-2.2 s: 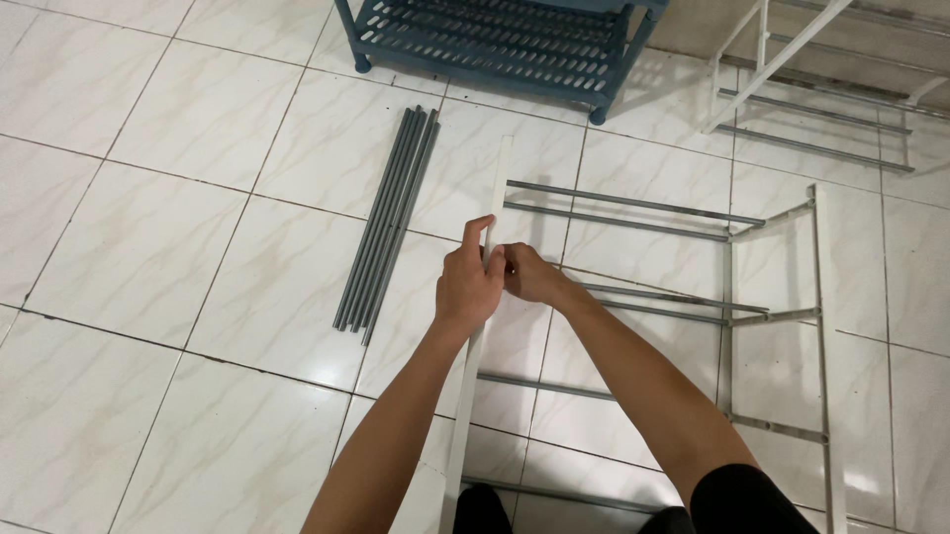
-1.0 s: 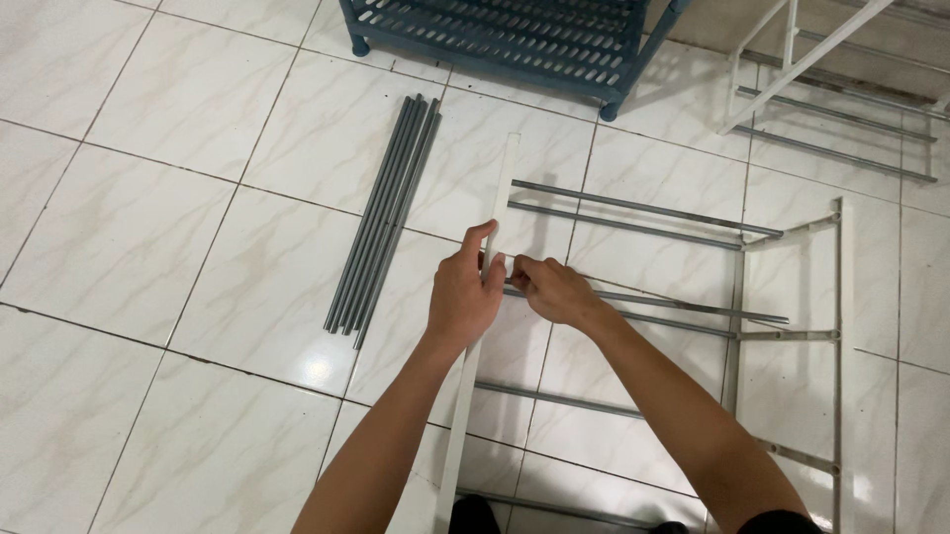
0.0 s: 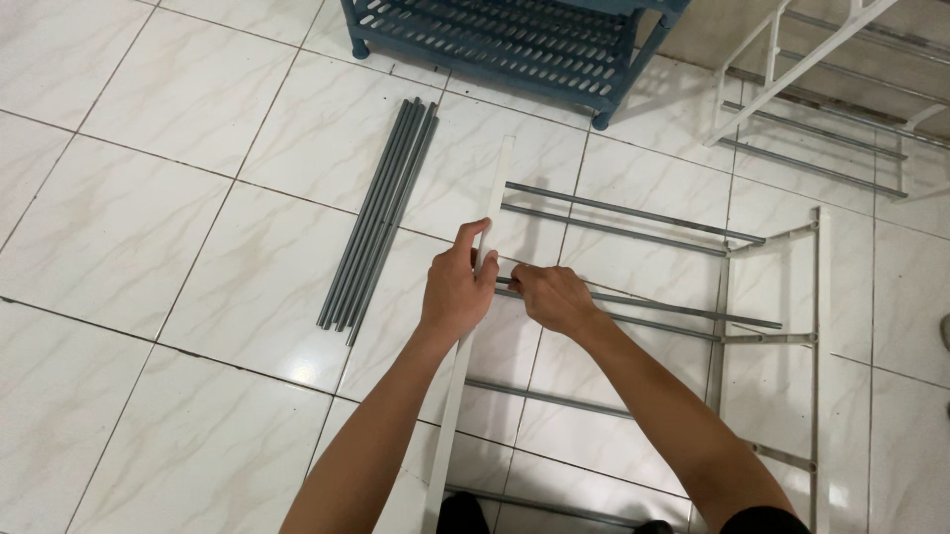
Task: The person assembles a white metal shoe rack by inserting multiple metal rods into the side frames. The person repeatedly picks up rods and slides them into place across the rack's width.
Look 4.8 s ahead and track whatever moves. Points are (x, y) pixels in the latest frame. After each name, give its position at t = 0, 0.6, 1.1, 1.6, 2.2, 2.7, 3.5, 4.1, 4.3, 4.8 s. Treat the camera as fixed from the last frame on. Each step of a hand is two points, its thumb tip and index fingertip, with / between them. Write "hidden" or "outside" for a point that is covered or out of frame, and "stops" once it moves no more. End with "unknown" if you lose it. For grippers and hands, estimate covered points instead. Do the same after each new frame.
gray metal rod: (638, 303) (633, 303) (640, 290) (628, 276) (520, 198) (424, 223) (412, 232) stops
left hand: (493, 254)/(487, 223) (493, 254)/(487, 222) (492, 254)/(484, 223) (507, 261)/(511, 218) (444, 263)/(434, 260) (408, 271)/(404, 267) (396, 279)/(395, 265) (476, 266)/(480, 230) (491, 296)/(489, 251) (492, 304)/(485, 268)
right hand: (518, 284)/(523, 286) (519, 289)/(529, 280) (547, 280)/(540, 282) (550, 258)/(544, 257) (497, 238)/(466, 232) (469, 237)/(460, 203) (472, 229)/(459, 210) (479, 216)/(463, 201) (481, 215)/(465, 202) (480, 222)/(465, 210)

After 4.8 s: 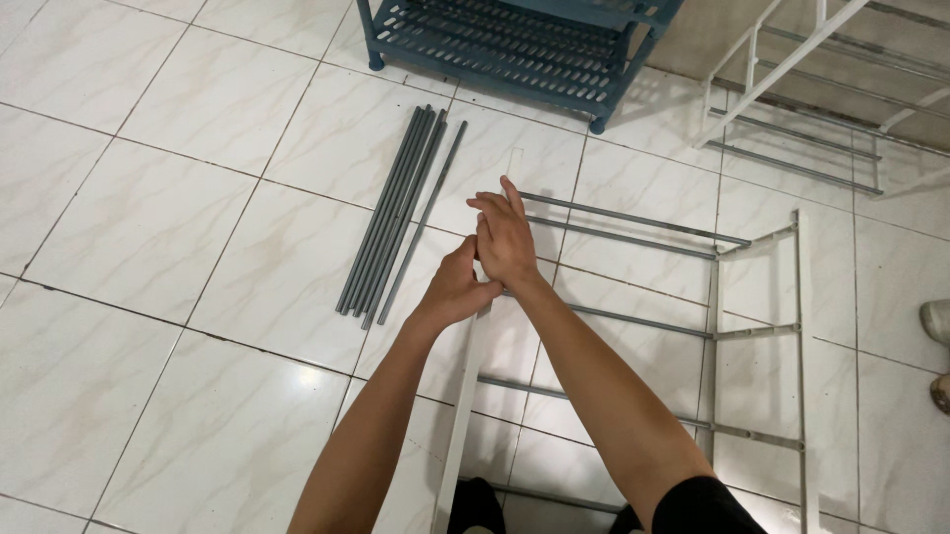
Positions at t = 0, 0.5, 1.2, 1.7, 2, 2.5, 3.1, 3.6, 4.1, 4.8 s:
left hand: (497, 288)/(490, 256) (502, 286)/(483, 245) (508, 212)/(498, 195) (509, 209)/(500, 196) (503, 210)/(498, 196) (507, 202)/(495, 190) (510, 185)/(500, 202) (509, 187)/(498, 198) stops
right hand: (485, 215)/(471, 204) (503, 221)/(489, 203) (522, 224)/(516, 213) (517, 221)/(516, 212) (511, 217)/(518, 216) (517, 220)/(513, 218) (508, 211)/(514, 213) (512, 215)/(515, 212) (515, 220)/(519, 219) (519, 220)/(518, 220)

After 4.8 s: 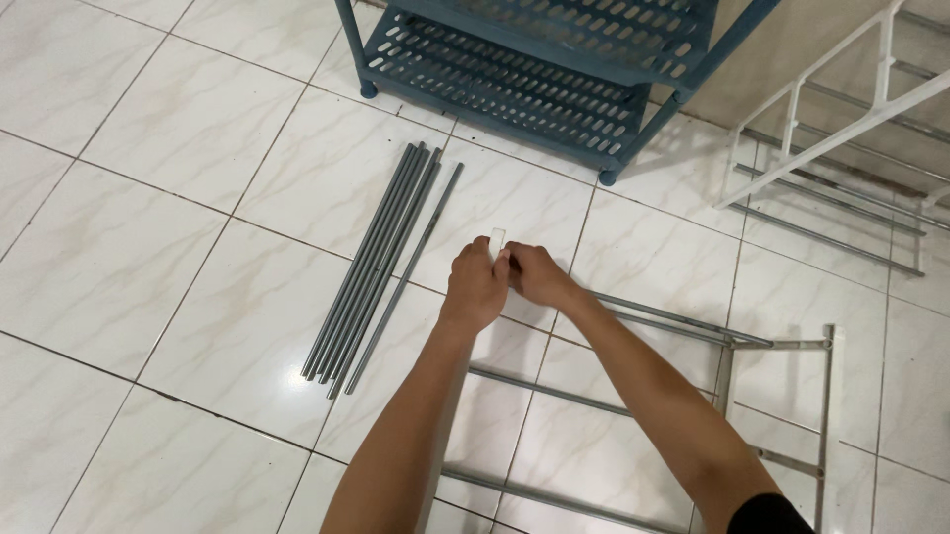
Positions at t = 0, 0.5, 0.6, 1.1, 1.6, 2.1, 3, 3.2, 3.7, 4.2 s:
gray metal rod: (638, 307) (636, 306) (637, 304) (637, 310) (639, 306) (647, 305) (626, 317) (656, 333) (636, 317) (615, 317)
white shoe rack frame: (612, 433) (612, 435) (612, 435) (614, 438) (617, 434) (620, 439) (579, 453) (579, 453) (553, 444) (551, 449)
left hand: (504, 249)/(489, 248) (511, 250)/(504, 261) (511, 248)/(504, 261) (512, 255)/(512, 259) (513, 252)/(508, 260) (500, 249)/(498, 257) (526, 273)/(516, 234) (619, 317)/(626, 279) (707, 380)/(720, 347) (688, 359)/(698, 340)
right hand: (509, 273)/(509, 272) (508, 274)/(512, 270) (509, 270)/(511, 269) (503, 274)/(505, 278) (516, 277)/(512, 272) (519, 259)/(511, 260) (695, 361)/(690, 330) (732, 375)/(729, 342) (815, 350)/(793, 340) (813, 358)/(775, 361)

